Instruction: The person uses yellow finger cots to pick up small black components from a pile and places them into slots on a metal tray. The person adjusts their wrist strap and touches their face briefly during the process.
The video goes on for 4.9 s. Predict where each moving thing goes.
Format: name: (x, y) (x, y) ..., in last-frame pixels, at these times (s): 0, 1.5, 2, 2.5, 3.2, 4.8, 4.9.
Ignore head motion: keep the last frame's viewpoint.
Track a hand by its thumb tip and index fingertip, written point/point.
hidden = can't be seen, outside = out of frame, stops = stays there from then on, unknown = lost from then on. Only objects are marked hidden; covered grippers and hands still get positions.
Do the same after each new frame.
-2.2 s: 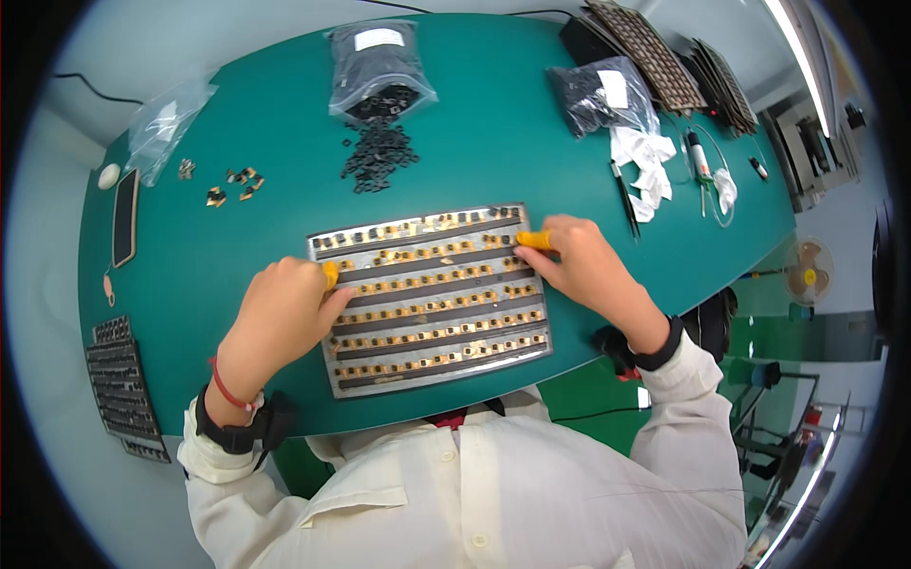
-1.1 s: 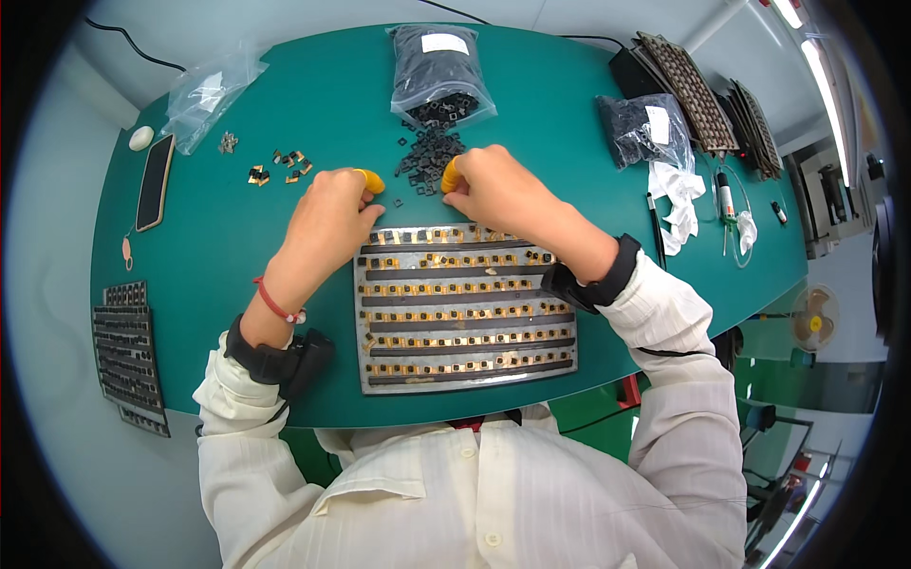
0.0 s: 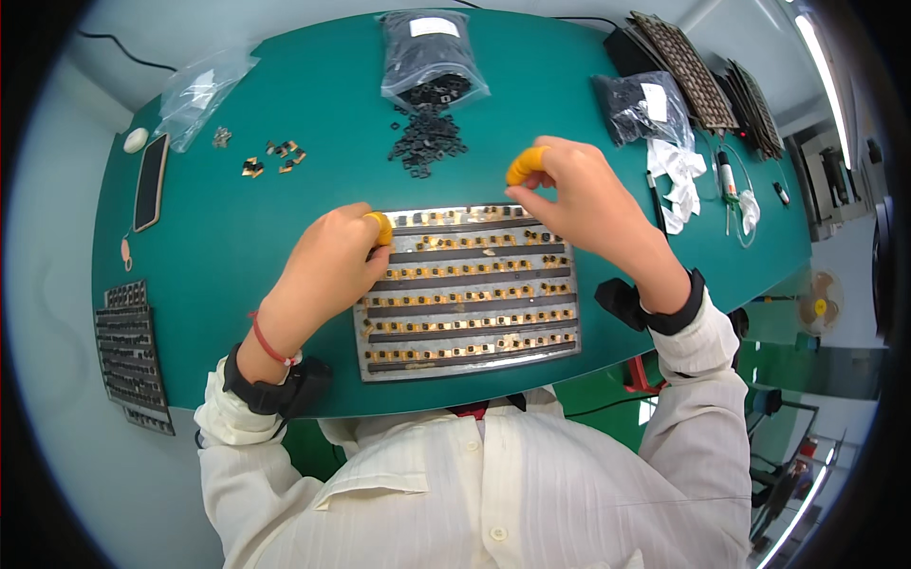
small black square component: hidden hidden (400, 190) (393, 188) (421, 244) hidden hidden
small black square component: hidden hidden hidden (432, 190) (538, 223) (547, 246) (547, 246)
left hand: (383, 248)/(377, 243) (403, 190)/(387, 186) (383, 191)/(378, 179) (394, 190)/(387, 183) (418, 248)/(407, 243) (399, 243)/(398, 231) (403, 244)/(401, 232)
right hand: (513, 192)/(517, 180) (462, 187)/(463, 174) (445, 188)/(443, 177) (437, 195)/(439, 182) (541, 228)/(544, 215) (551, 252)/(554, 238) (550, 251)/(554, 238)

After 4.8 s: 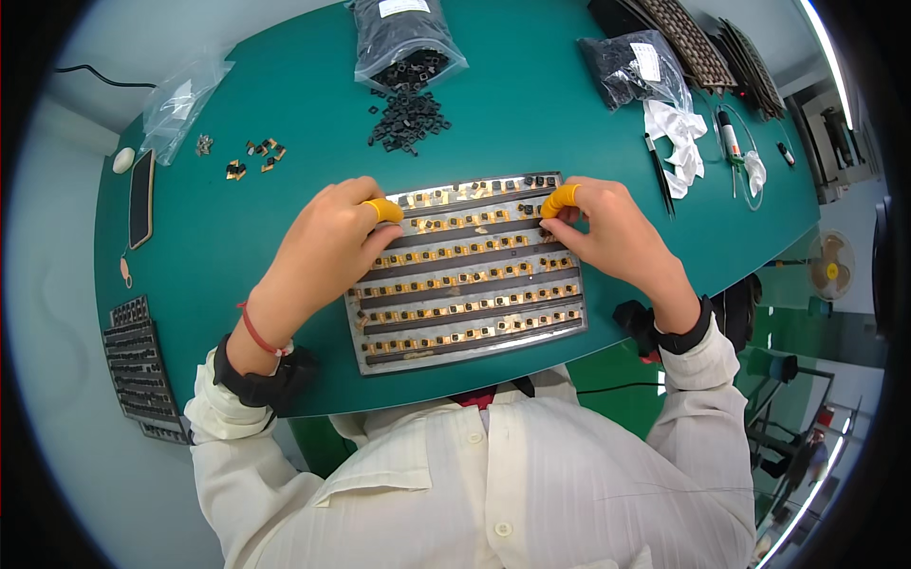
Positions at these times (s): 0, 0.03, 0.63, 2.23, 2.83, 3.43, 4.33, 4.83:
small black square component: (544, 219) (544, 219) (547, 217) (520, 207) hidden hidden hidden hidden
small black square component: hidden hidden hidden hidden hidden (385, 177) (389, 189) (418, 223)
left hand: (388, 229)/(386, 217) (392, 231)/(389, 218) (380, 231)/(376, 225) (386, 230)/(380, 218) (385, 164)/(369, 146) (363, 165)/(350, 165) (388, 191)/(375, 187) (417, 229)/(400, 227)
right hand: (549, 225)/(551, 210) (548, 225)/(551, 210) (557, 220)/(559, 208) (526, 209)/(535, 199) (505, 227)/(536, 234) (420, 152)/(426, 140) (418, 162)/(420, 152) (505, 192)/(511, 182)

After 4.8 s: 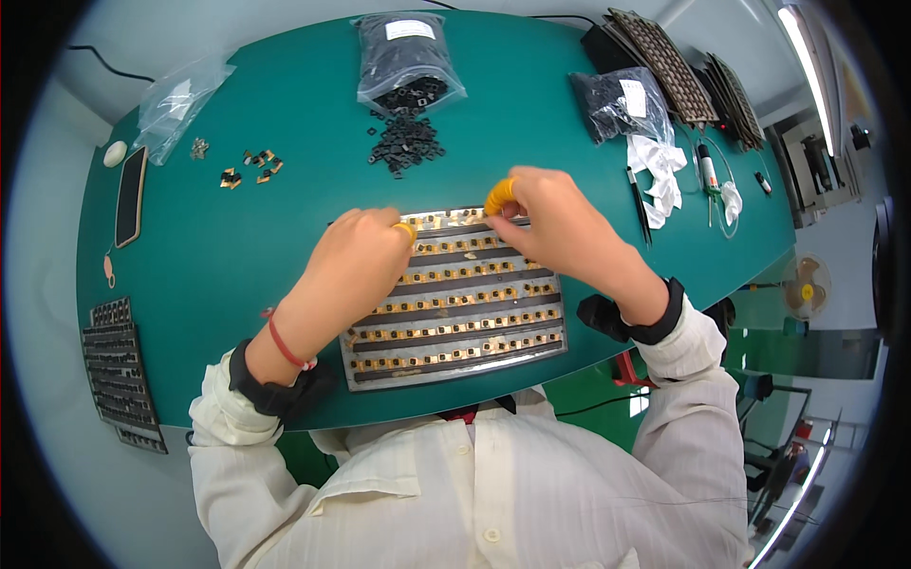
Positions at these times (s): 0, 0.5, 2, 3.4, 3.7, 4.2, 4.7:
small black square component: (410, 245) (402, 267) hidden hidden hidden hidden hidden
small black square component: hidden hidden (443, 182) (470, 242) (472, 257) (469, 255) hidden
left hand: (409, 251)/(393, 248) (410, 272)/(372, 277) (367, 202)/(357, 196) (431, 287)/(401, 288) (431, 279)/(406, 290) (409, 229)/(390, 220) (371, 168)/(363, 162)
right hand: (496, 220)/(501, 211) (489, 248)/(504, 241) (467, 166)/(463, 155) (479, 246)/(486, 236) (482, 267)/(513, 273) (485, 263)/(510, 262) (477, 159)/(476, 145)

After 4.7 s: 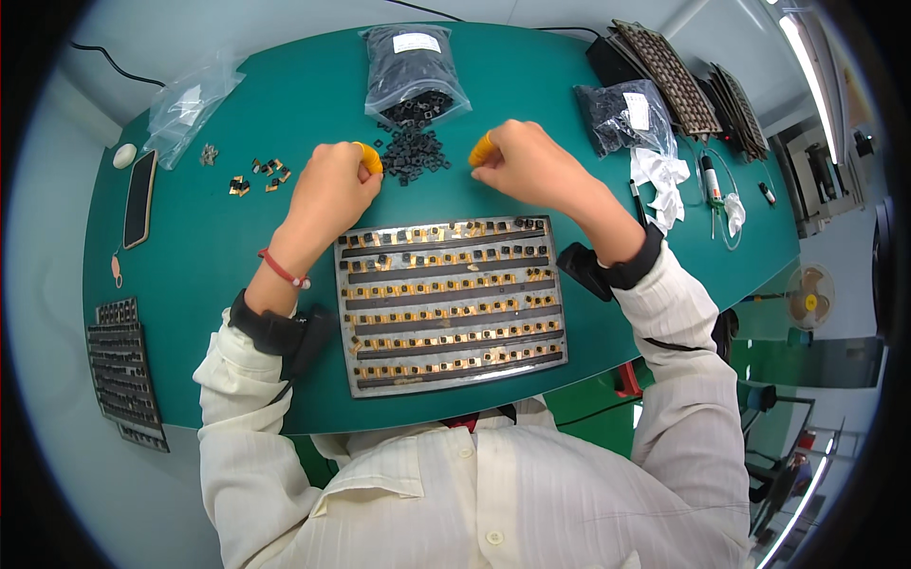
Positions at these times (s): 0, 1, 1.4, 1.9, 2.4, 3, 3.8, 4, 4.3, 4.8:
left hand: (376, 179)/(368, 173) (383, 202)/(369, 200) (379, 209)/(374, 195) (411, 227)/(403, 218) (441, 287)/(415, 287) (381, 198)/(372, 186) (368, 187)/(350, 190) (375, 198)/(366, 193) (393, 201)/(379, 187) (401, 204)/(389, 197)
right hand: (480, 172)/(480, 157) (451, 194)/(447, 180) (446, 193)/(446, 183) (487, 259)/(489, 245) (467, 258)/(474, 248) (467, 278)/(485, 272) (413, 186)/(423, 170) (431, 200)/(442, 186) (450, 191)/(455, 179) (427, 204)/(427, 190)

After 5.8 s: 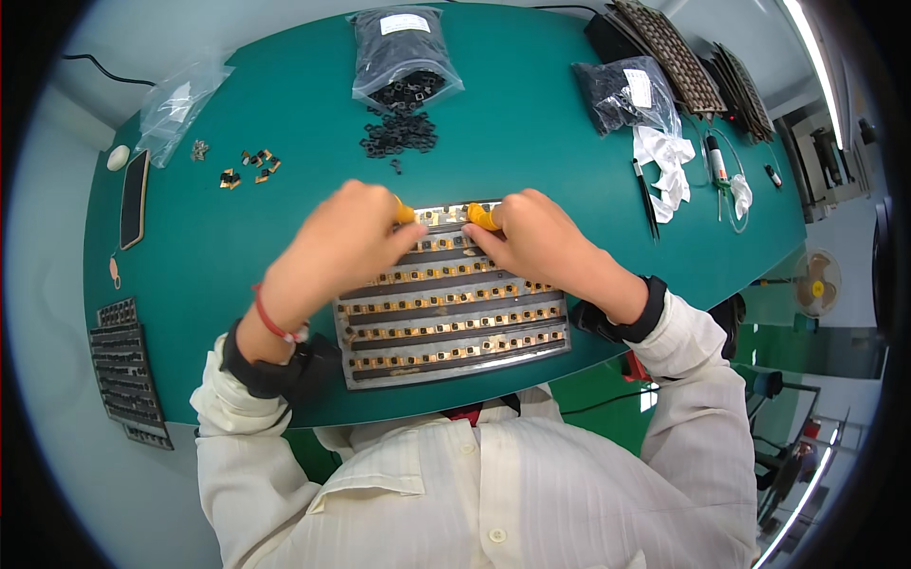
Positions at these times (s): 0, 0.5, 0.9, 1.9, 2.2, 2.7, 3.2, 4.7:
small black square component: hidden hidden (379, 185) (379, 185) (379, 176) (434, 212) (433, 229) hidden
left hand: (414, 229)/(386, 232) (384, 192)/(376, 175) (374, 194)/(367, 175) (360, 188)/(353, 180) (377, 181)/(370, 175) (432, 214)/(421, 207) (433, 236)/(402, 235) (358, 185)/(353, 179)
right hand: (472, 231)/(503, 234) (450, 176)/(455, 162) (399, 173)/(403, 155) (414, 185)/(416, 172) (416, 182)/(418, 171) (476, 206)/(481, 194) (449, 218)/(463, 210) (420, 182)/(421, 170)

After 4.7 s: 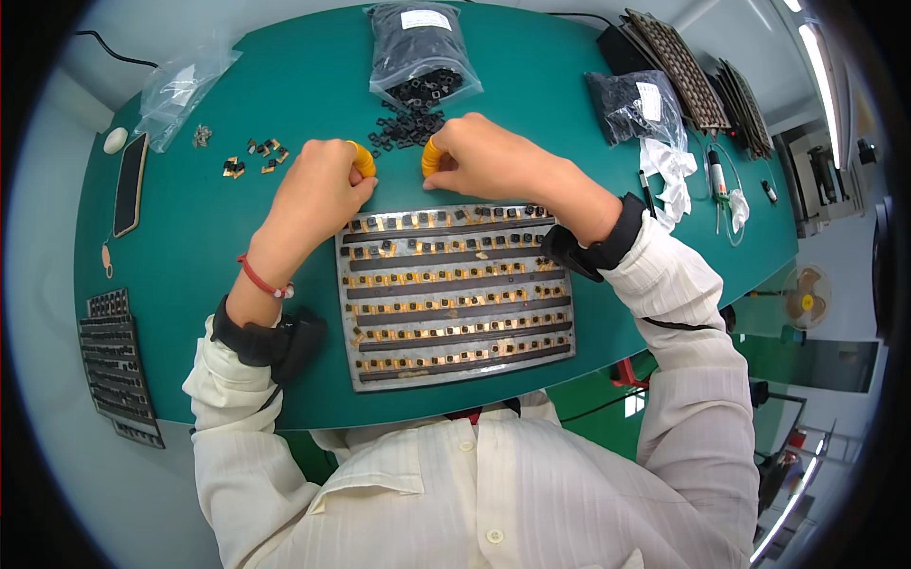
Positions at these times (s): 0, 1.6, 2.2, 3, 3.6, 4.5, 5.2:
left hand: (367, 182)/(361, 175) (466, 278)/(433, 282) (451, 258)/(418, 259) (364, 166)/(354, 152) (355, 160)/(345, 146) (607, 169)/(599, 198) (640, 218)/(627, 228)
right hand: (431, 182)/(432, 170) (473, 216)/(475, 202) (476, 214)/(489, 204) (487, 222)/(509, 227) (512, 141)/(508, 142) (529, 37)/(532, 43) outside

